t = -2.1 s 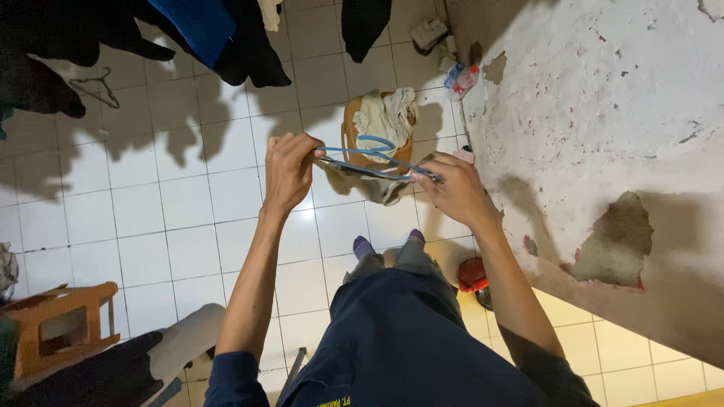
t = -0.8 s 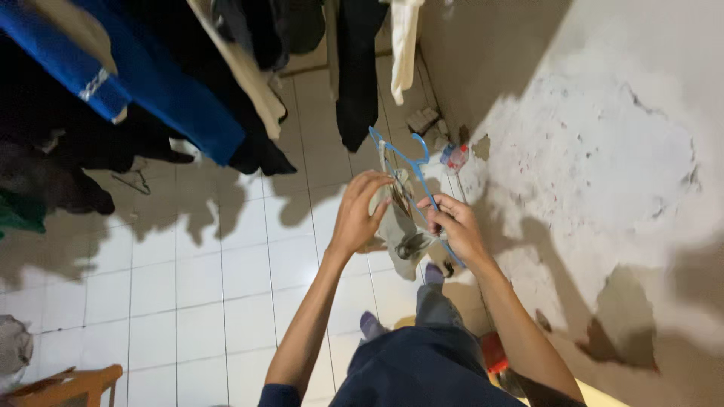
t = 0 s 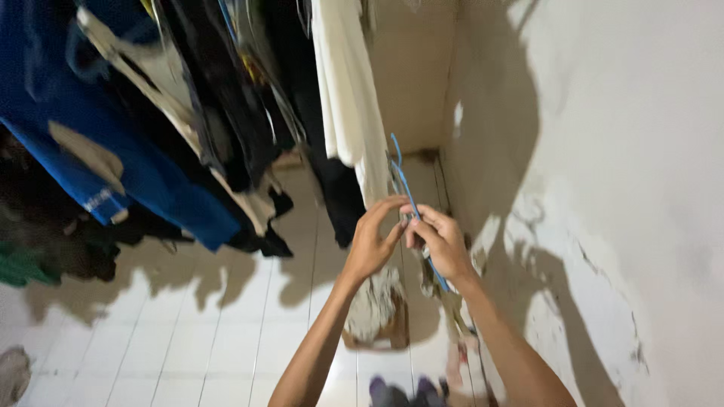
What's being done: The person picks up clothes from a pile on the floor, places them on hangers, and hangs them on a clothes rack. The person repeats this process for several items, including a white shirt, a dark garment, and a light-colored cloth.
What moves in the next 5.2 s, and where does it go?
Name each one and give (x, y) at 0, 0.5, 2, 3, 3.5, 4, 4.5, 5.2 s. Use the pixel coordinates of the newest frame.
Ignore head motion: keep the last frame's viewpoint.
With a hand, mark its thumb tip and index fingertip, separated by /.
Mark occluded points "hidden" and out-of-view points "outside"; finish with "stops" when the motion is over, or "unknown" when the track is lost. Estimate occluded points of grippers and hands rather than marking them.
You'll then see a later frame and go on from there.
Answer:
blue plastic hanger: (412, 203) (395, 119) outside outside outside outside stops
beige garment: (423, 262) (390, 211) (343, 113) (338, 107) (327, 97) (319, 98) stops
left hand: (406, 224)/(406, 198) (380, 155)/(381, 113) outside outside outside outside outside (312, 10)/outside
right hand: (415, 220)/(402, 214) (397, 135)/(385, 129) outside outside outside outside outside (353, 8)/(345, 3)

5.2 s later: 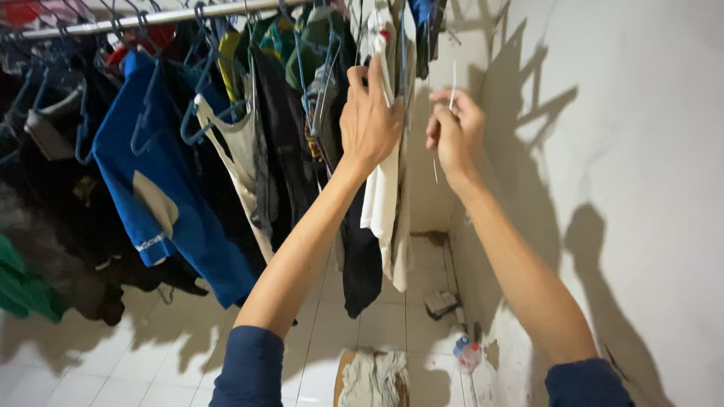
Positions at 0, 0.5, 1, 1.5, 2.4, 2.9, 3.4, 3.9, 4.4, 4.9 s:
thin wire hanger: (448, 113) (500, 165) (504, 228) (504, 258) (433, 277) (409, 295) (397, 329) (408, 390) (405, 381) (401, 389)
pale grey-green cloth: (373, 379) (373, 379) (373, 379) (373, 379) (373, 379) (373, 379) (373, 379) (373, 379) (373, 379) (380, 343)
left hand: (397, 101)/(373, 54) (432, 191)/(429, 159) (471, 251)/(473, 227) (472, 280)/(473, 262) (438, 306)/(441, 301) (408, 334)/(408, 329) (401, 377)/(403, 371) (384, 392)/(386, 391) (391, 375)/(387, 364) (384, 370)/(386, 354)
right hand: (439, 106)/(432, 100) (463, 207)/(460, 201) (481, 263)/(477, 258) (482, 293)/(479, 290) (431, 326)/(429, 329) (414, 329)/(421, 317) (401, 347)/(402, 348) (409, 392)/(402, 393) (397, 380)/(392, 381) (399, 390)/(394, 391)

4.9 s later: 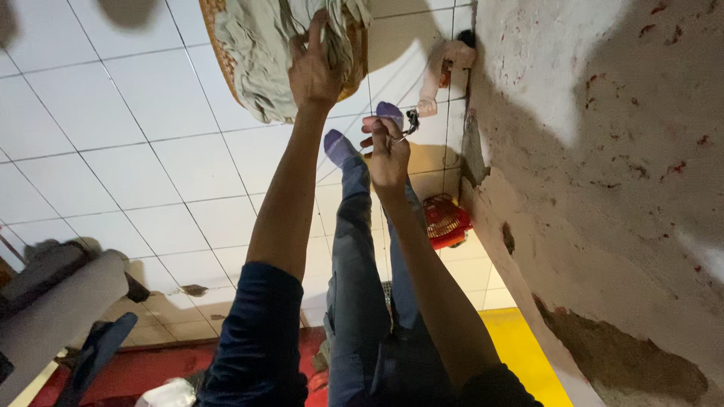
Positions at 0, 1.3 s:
thin wire hanger: (379, 119) (419, 112)
pale grey-green cloth: (288, 51) (330, 104)
left hand: (335, 63)/(329, 24) (273, 156)/(275, 149)
right hand: (376, 125)/(365, 124) (393, 107)/(390, 92)

